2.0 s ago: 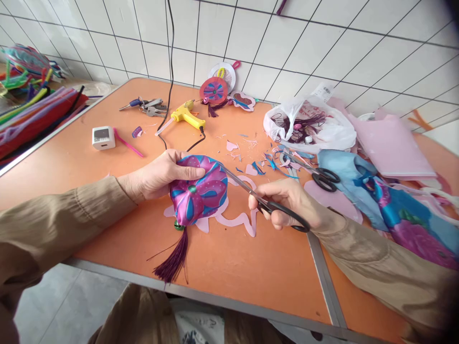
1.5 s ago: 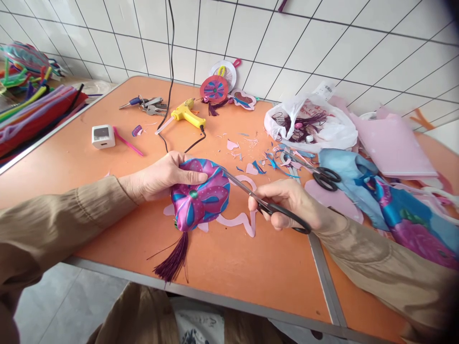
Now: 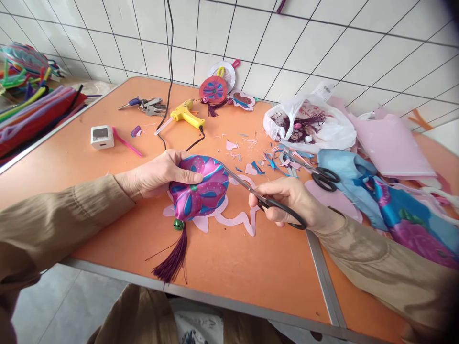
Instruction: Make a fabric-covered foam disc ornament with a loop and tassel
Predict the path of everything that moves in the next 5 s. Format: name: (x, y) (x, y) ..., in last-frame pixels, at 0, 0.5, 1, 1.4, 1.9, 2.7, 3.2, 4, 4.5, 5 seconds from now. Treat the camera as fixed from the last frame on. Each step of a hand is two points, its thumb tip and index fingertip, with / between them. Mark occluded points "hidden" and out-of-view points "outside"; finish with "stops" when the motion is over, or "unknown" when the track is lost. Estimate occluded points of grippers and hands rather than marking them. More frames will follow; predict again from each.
left hand: (212, 179)/(206, 179) (206, 168)/(201, 174) (213, 174)/(206, 180) (210, 176)/(207, 178) (209, 174)/(206, 178) (210, 176)/(205, 180) (210, 174)/(206, 176) (216, 181)/(212, 186) (212, 180)/(210, 185) (211, 180)/(205, 181)
right hand: (261, 218)/(251, 208) (261, 217)/(253, 208) (266, 221)/(254, 213) (259, 218)/(252, 210) (262, 220)/(251, 210) (268, 226)/(255, 215) (275, 231)/(255, 215) (263, 225)/(254, 216) (259, 220)/(253, 214) (265, 220)/(252, 211)

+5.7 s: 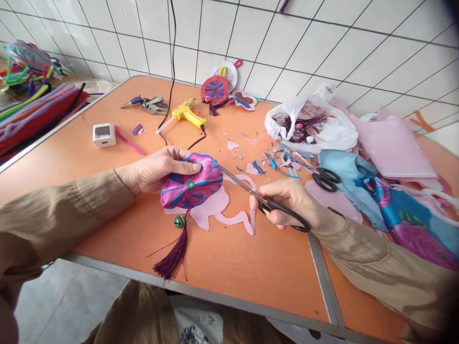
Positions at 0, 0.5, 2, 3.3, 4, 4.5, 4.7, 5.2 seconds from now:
pink and blue fabric-covered disc: (192, 183) (195, 189) (197, 195) (194, 190) (192, 192) (193, 194) (194, 198) (193, 201)
left hand: (208, 171)/(204, 174) (212, 179)/(208, 182) (214, 182)/(213, 185) (210, 177)/(209, 177) (211, 182)/(208, 179) (210, 185)/(209, 183) (211, 190)/(208, 188) (209, 195)/(209, 192)
right hand: (266, 220)/(255, 212) (270, 223)/(256, 215) (269, 228)/(253, 216) (267, 224)/(252, 214) (276, 230)/(259, 217) (275, 228)/(261, 218) (278, 233)/(258, 219) (270, 232)/(257, 222)

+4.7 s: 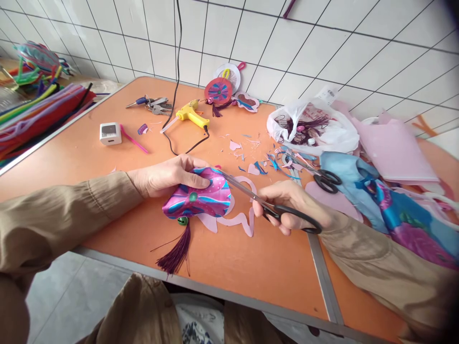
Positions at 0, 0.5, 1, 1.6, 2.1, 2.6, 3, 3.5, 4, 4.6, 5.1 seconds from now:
right hand: (279, 230)/(259, 217) (272, 228)/(258, 220) (266, 227)/(258, 221) (273, 228)/(259, 219) (269, 226)/(259, 218) (268, 225)/(259, 218) (267, 228)/(259, 218) (269, 228)/(259, 218) (270, 225)/(259, 218) (271, 224)/(255, 218) (267, 224)/(253, 217)

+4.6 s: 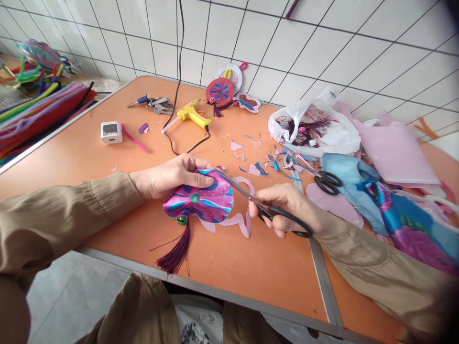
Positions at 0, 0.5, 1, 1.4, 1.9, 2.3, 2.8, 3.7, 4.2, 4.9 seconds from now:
pink and blue fabric-covered disc: (199, 197) (199, 196) (199, 194) (186, 154) (187, 161) (194, 175) (195, 176) (214, 175) (217, 176) (198, 176)
large black-handled scissors: (265, 208) (263, 208) (271, 191) (268, 166) (270, 176) hidden hidden hidden hidden (268, 183)
thin trimmed fabric strip: hidden hidden hidden (228, 179) (225, 179) (232, 180) (229, 170) hidden hidden (250, 162)
left hand: (220, 186)/(218, 185) (220, 186)/(217, 185) (219, 185)/(221, 179) (191, 136)/(197, 132) (197, 144)/(201, 136) (212, 160)/(210, 153) (213, 161)/(211, 155) (222, 168)/(209, 168) (226, 178)/(219, 176) (219, 158)/(210, 164)
right hand: (272, 225)/(256, 219) (268, 226)/(253, 218) (272, 206)/(256, 199) (254, 178)/(261, 167) (267, 188)/(279, 179) (240, 185)/(239, 183) (238, 171)/(239, 176) (235, 172)/(242, 174) (233, 171)/(240, 178) (276, 181)/(277, 180)

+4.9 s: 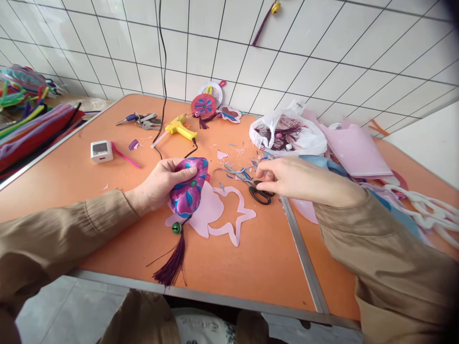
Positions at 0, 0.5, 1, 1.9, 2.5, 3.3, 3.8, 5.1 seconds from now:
pink and blue fabric-covered disc: (189, 187) (192, 191) (193, 194) (196, 200) (196, 202) stops
large black-handled scissors: (254, 187) (258, 172) (283, 156) (239, 189) (240, 194) (241, 194) (244, 194) (242, 198)
left hand: (205, 170)/(199, 175) (207, 176)/(203, 178) (209, 180)/(201, 185) (211, 181)/(205, 190) (211, 182)/(207, 189) (210, 182)/(207, 190) (209, 181)/(206, 188) (212, 186)/(208, 194)
right hand: (260, 185)/(261, 184) (268, 182)/(256, 175) (284, 172)/(274, 151) (246, 202)/(229, 198) (235, 212)/(227, 202) (235, 211)/(229, 203) (238, 214)/(235, 204) (242, 214)/(236, 209)

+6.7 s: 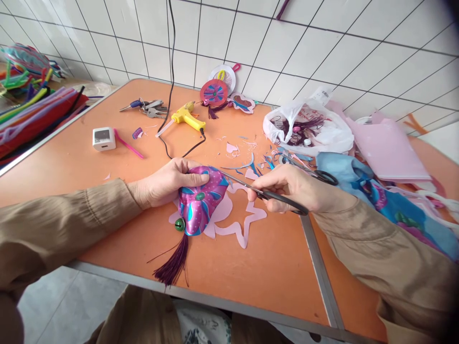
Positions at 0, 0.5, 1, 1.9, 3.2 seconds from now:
pink and blue fabric-covered disc: (202, 198) (202, 198) (201, 193) (196, 182) (194, 180)
large black-handled scissors: (264, 193) (265, 194) (268, 178) (276, 178) (275, 180)
left hand: (217, 179)/(215, 185) (218, 180)/(216, 186) (214, 172)/(211, 179) (203, 159)/(200, 166) (201, 155)/(198, 164)
right hand: (254, 207)/(254, 205) (260, 211)/(257, 205) (260, 195)/(262, 184) (278, 189)/(285, 184) (281, 173)/(270, 178)

